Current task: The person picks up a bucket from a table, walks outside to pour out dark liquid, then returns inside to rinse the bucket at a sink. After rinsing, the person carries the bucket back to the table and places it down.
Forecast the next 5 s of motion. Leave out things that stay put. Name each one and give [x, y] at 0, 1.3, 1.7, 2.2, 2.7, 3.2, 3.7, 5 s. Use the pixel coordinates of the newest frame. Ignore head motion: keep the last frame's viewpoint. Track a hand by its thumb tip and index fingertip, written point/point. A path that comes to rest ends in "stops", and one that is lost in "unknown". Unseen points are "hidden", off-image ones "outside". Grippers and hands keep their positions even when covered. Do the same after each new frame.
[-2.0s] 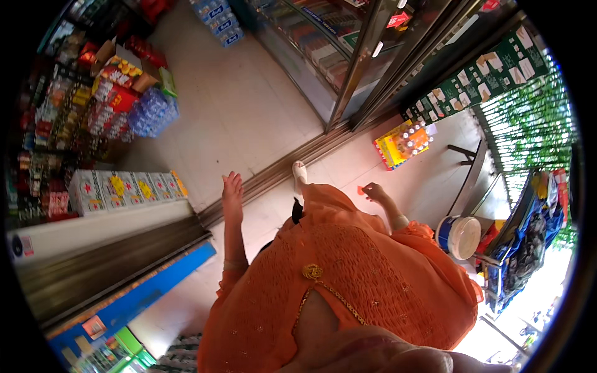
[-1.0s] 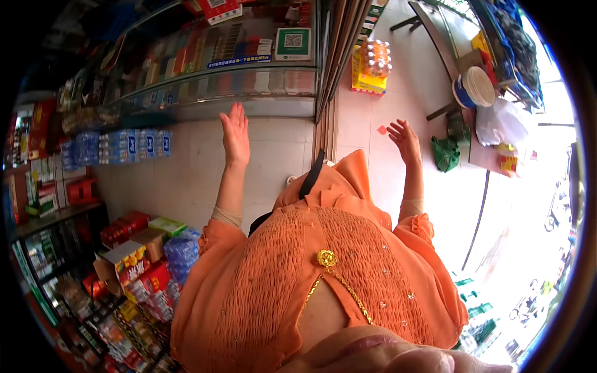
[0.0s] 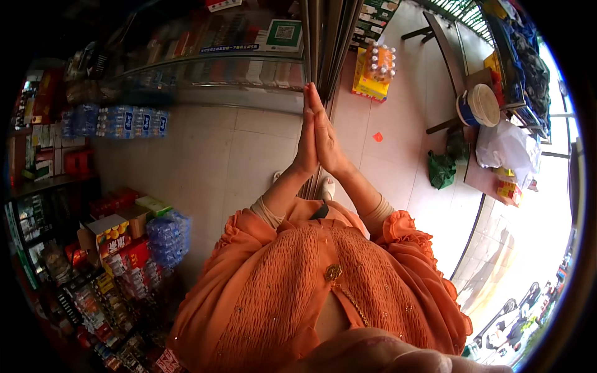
dark brown cleaning cloth: hidden hidden hidden [130, 41] [136, 58] [229, 33] [115, 68] [165, 46]
left hand: [312, 119]/[315, 96] [179, 188]/[173, 185] [155, 214]/[158, 209] [145, 190]/[151, 190] [133, 149]/[141, 150] [121, 141]/[128, 141] [123, 132]/[129, 133] [128, 99]/[134, 101]
right hand: [322, 116]/[318, 90] [261, 136]/[262, 128] [203, 137]/[205, 125] [137, 53]/[138, 39] [142, 70]/[140, 62] [228, 41]/[239, 28] [121, 78]/[119, 73] [165, 67]/[165, 53]

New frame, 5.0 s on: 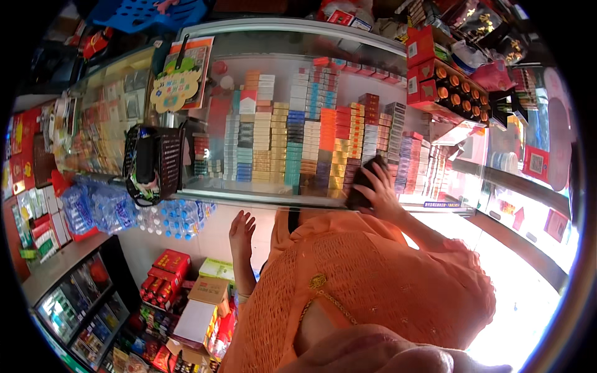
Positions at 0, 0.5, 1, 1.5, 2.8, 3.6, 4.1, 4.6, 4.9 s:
dark brown cleaning cloth: [367, 183] [304, 38] [393, 152] [339, 126] [213, 189] [444, 181] [405, 171] [477, 165] [423, 124]
red QR code payment sign: [454, 132] [454, 132] [454, 132] [454, 132] [454, 132] [454, 132] [459, 135] [376, 128] [334, 137]
left hand: [243, 219]/[243, 212] [238, 231]/[237, 225] [235, 220]/[236, 211] [242, 240]/[242, 234] [227, 262]/[227, 253] [395, 172]/[391, 157] [443, 131]/[437, 122] [341, 137]/[338, 124] [298, 150]/[295, 135]
right hand: [358, 206]/[355, 184] [303, 57]/[305, 39] [383, 162]/[394, 145] [335, 138]/[335, 118] [218, 209]/[208, 192] [428, 183]/[441, 176] [391, 181]/[392, 162] [470, 162]/[479, 158] [406, 129]/[420, 119]

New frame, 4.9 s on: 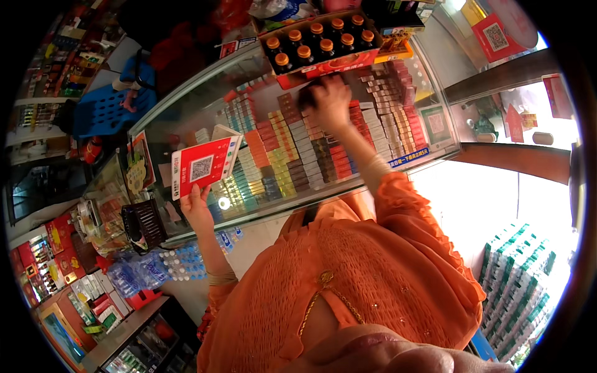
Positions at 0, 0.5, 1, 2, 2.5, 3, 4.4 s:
dark brown cleaning cloth: [315, 94] [306, 106] [406, 145] [445, 245] [472, 203] [504, 161] [505, 70]
red QR code payment sign: [202, 167] [244, 118] [330, 80] [387, 86] [387, 86] hidden hidden
left hand: [194, 186]/[191, 176] [225, 133]/[228, 125] [313, 83]/[310, 86] [366, 101]/[348, 87] [485, 179]/[485, 177] [484, 117]/[481, 113] [496, 48]/[492, 48]
right hand: [310, 108]/[316, 90] [308, 132]/[303, 112] [396, 156]/[405, 142] [454, 242]/[450, 239] [482, 205]/[479, 206] [510, 161]/[512, 164] [514, 90]/[514, 92]

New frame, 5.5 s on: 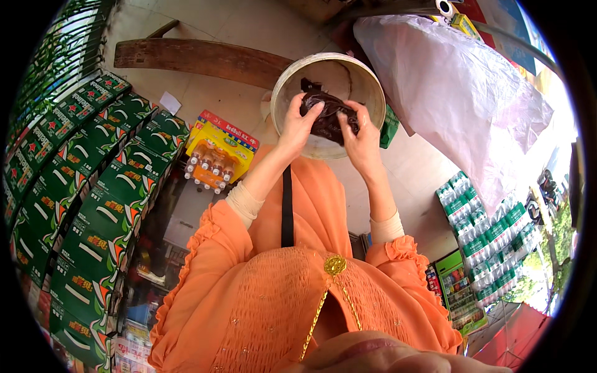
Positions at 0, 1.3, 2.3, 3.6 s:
dark brown cleaning cloth: [327, 114] [327, 117] [319, 90] [317, 94]
left hand: [320, 107]/[315, 96] [316, 120]/[308, 116] [303, 136]/[306, 124] [299, 111]/[288, 94]
right hand: [343, 122]/[349, 105] [370, 130]/[373, 122] [336, 101]/[339, 92] [339, 88]/[344, 69]

